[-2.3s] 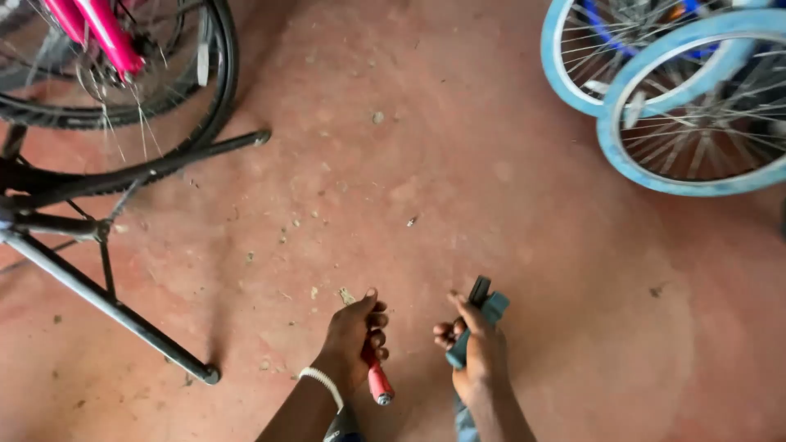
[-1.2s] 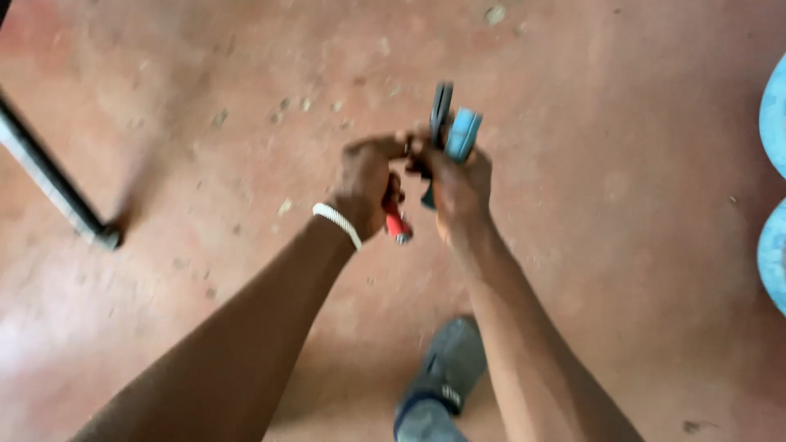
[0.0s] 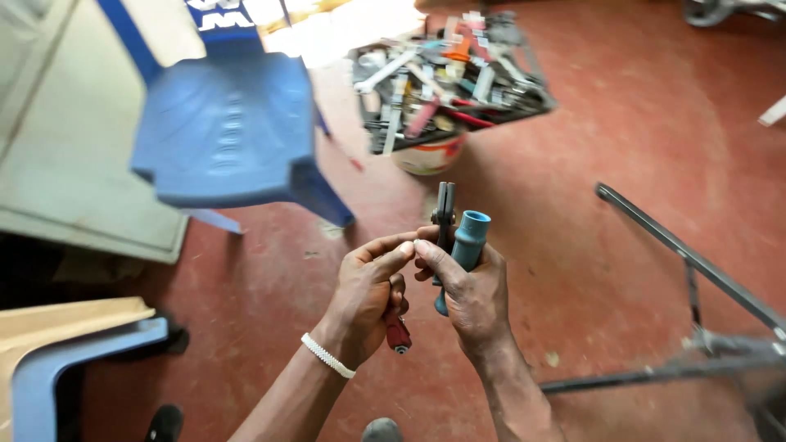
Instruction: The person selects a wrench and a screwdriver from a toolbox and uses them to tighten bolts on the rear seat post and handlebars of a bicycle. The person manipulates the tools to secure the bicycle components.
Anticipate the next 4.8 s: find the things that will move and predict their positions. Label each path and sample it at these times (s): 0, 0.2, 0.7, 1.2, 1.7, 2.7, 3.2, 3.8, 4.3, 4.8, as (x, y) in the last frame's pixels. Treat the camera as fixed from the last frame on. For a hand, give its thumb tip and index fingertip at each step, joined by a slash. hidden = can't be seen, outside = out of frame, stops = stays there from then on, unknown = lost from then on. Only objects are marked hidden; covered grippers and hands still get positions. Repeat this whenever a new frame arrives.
red-handled tool: (397, 331) (332, 280) (265, 233) (298, 248) (237, 211) (387, 145) (412, 91) (408, 80) stops
teal handlebar grip with black brake lever: (461, 243) (384, 199) (320, 153) (313, 142) (228, 153) stops
small silver bolt: (414, 246) (307, 181) (195, 178) (240, 172) (175, 96) hidden hidden hidden hidden hidden
blue plastic chair with lattice back: (228, 117) (228, 117) (227, 115) (239, 159) stops
teal T-handle hex screwdriver: hidden hidden (441, 50) (441, 50) (441, 50) (441, 50) (441, 50) (439, 42) (445, 40) outside
left hand: (415, 245)/(421, 236) (309, 190)/(317, 187) (207, 191)/(206, 194) (247, 185)/(265, 186) (170, 162)/(173, 164) (356, 103)/(370, 100) (406, 71)/(395, 61) (422, 13)/(423, 10) (436, 7)/(439, 3) (442, 18)/(447, 12)
right hand: (416, 247)/(420, 233) (325, 183)/(327, 179) (273, 134)/(294, 149) (268, 124)/(284, 127) (202, 136)/(240, 129) (402, 91)/(398, 100) (413, 45)/(416, 47) (455, 36)/(442, 24) (448, 20)/(449, 24) outside

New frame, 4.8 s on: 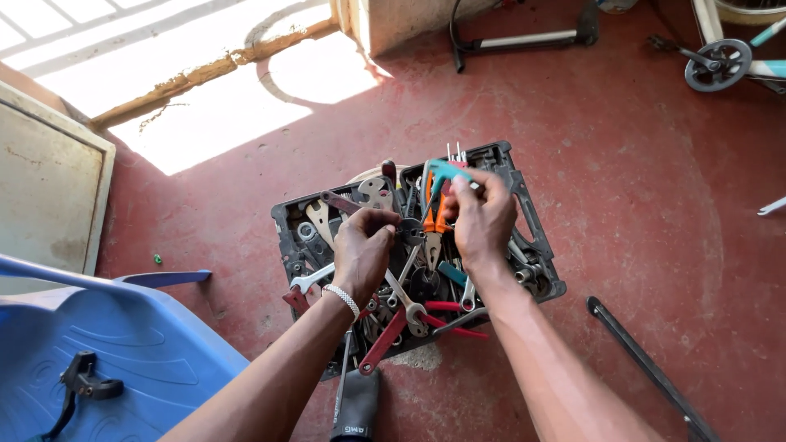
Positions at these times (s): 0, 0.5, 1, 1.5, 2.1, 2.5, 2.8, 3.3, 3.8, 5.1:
teal T-handle hex screwdriver: (447, 174) (402, 187) (382, 250) (380, 274) (413, 258) (501, 392) hidden hidden hidden hidden
small steel open-end wrench: hidden hidden (430, 285) (422, 307) (488, 318) outside hidden hidden hidden hidden
left hand: (393, 231)/(401, 218) (421, 192)/(419, 212) (397, 277)/(404, 268) (397, 293)/(405, 295) (453, 282)/(473, 264) outside unknown
right hand: (460, 179)/(460, 175) (456, 194)/(445, 187) (437, 292)/(423, 283) (436, 298)/(432, 302) (509, 357)/(508, 358) outside unknown

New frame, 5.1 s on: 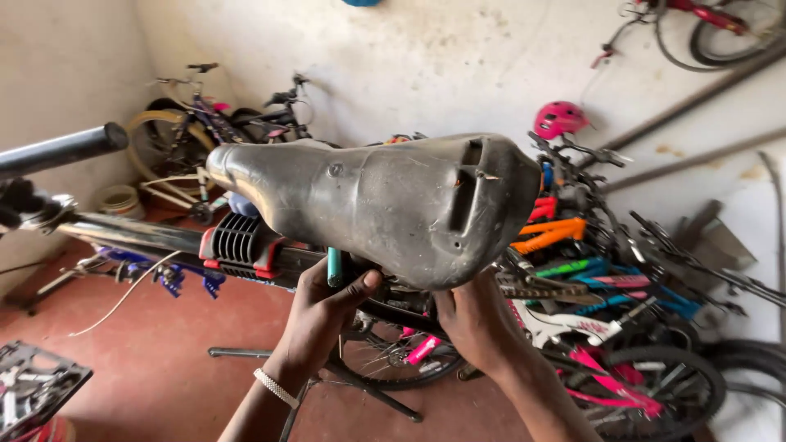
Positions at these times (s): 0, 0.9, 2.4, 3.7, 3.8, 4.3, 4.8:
teal T-handle hex screwdriver: (334, 266) (368, 361) (416, 362) (427, 362) stops
small steel open-end wrench: hidden (420, 257) (433, 278) (430, 272) (424, 271) (448, 255) (449, 258)
left hand: (379, 274)/(347, 293) (390, 318)/(387, 328) (420, 327)/(454, 337) (432, 313)/(466, 338) (429, 310)/(463, 327) (438, 311)/(458, 334) (439, 312)/(461, 336)
right hand: (437, 268)/(437, 275) (428, 269)/(438, 269) (448, 293)/(447, 289) (439, 283)/(448, 282) (432, 283)/(441, 281) (460, 266)/(461, 258) (448, 248)/(472, 253)

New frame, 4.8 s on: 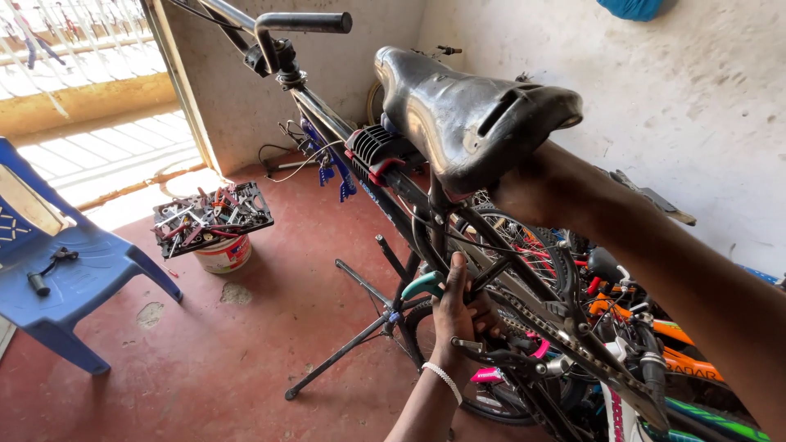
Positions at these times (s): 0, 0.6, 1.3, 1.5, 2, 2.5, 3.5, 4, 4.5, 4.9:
small steel open-end wrench: (488, 205) (480, 200) (476, 233) (494, 224) hidden hidden (495, 219) hidden hidden hidden
right hand: (481, 180)/(504, 200) (488, 209)/(486, 220) (485, 242)/(496, 277) (503, 236)/(507, 246) (500, 177)/(503, 196) (498, 177)/(504, 207) (502, 238)/(503, 269) (511, 141)/(507, 166) (510, 137)/(509, 172) (510, 164)/(513, 203)

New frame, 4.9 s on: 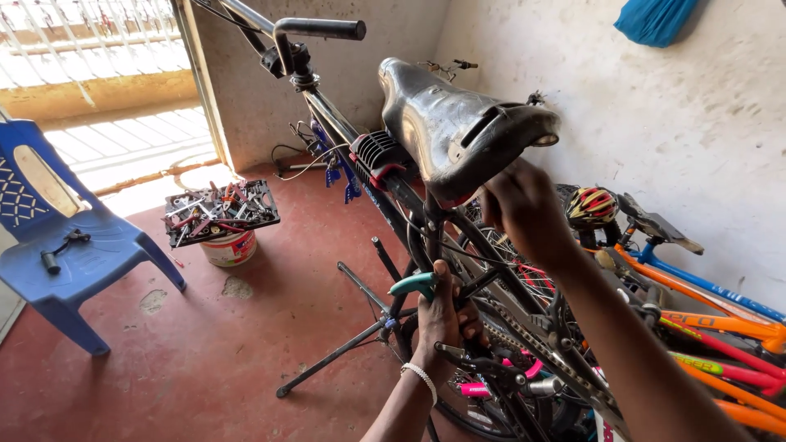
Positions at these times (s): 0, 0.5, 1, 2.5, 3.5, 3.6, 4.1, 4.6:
teal T-handle hex screwdriver: (414, 284) (413, 287) (378, 299) (395, 250) (392, 250) (392, 241) (406, 237) (401, 238)
small steel open-end wrench: hidden (505, 219) (489, 199) (492, 205) (498, 204) (495, 205) (484, 197) (486, 195)
left hand: (438, 261)/(457, 295) (437, 265)/(457, 297) (414, 289)/(419, 301) (445, 232)/(449, 250) (444, 229)/(437, 232) (438, 232)/(435, 239) (442, 226)/(446, 253) (433, 222)/(431, 236)
right hand: (490, 179)/(489, 216) (516, 232)/(499, 229) (467, 201)/(468, 223) (462, 209)/(460, 219) (465, 212)/(469, 221) (466, 209)/(466, 211) (465, 206)/(467, 222) (477, 197)/(470, 206)

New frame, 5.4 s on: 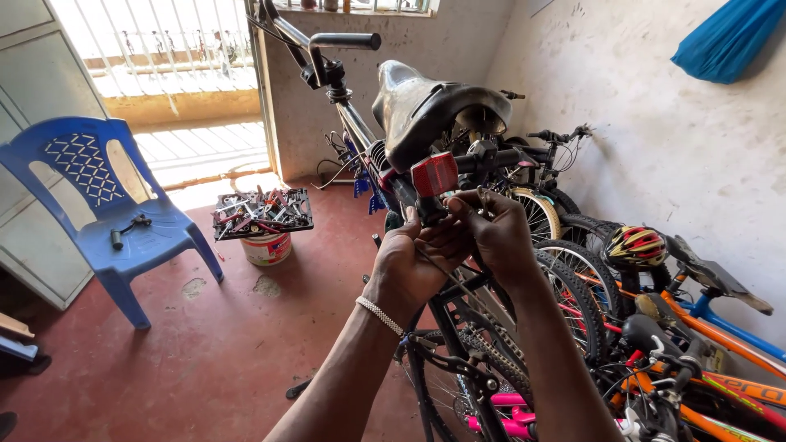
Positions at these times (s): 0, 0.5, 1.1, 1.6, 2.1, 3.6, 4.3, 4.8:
teal T-handle hex screwdriver: (393, 221) (393, 223) (393, 221) (397, 224) (390, 224) (258, 272) (20, 337) outside
small steel open-end wrench: (484, 203) (479, 200) (490, 193) (475, 211) (465, 197) (348, 261) (90, 300) outside
long seat clamp bolt: hidden hidden hidden hidden hidden (305, 257) (74, 314) outside
left hand: (414, 205)/(455, 214) (411, 205)/(453, 217) (411, 205)/(454, 218) (409, 206)/(436, 218) (410, 202)/(449, 225) (292, 257)/(302, 258) (68, 312)/(78, 308) outside
right hand: (439, 203)/(441, 203) (441, 199)/(444, 206) (456, 201)/(455, 189) (445, 199)/(442, 208) (432, 191)/(443, 220) (334, 268)/(323, 280) (74, 299)/(78, 312) outside

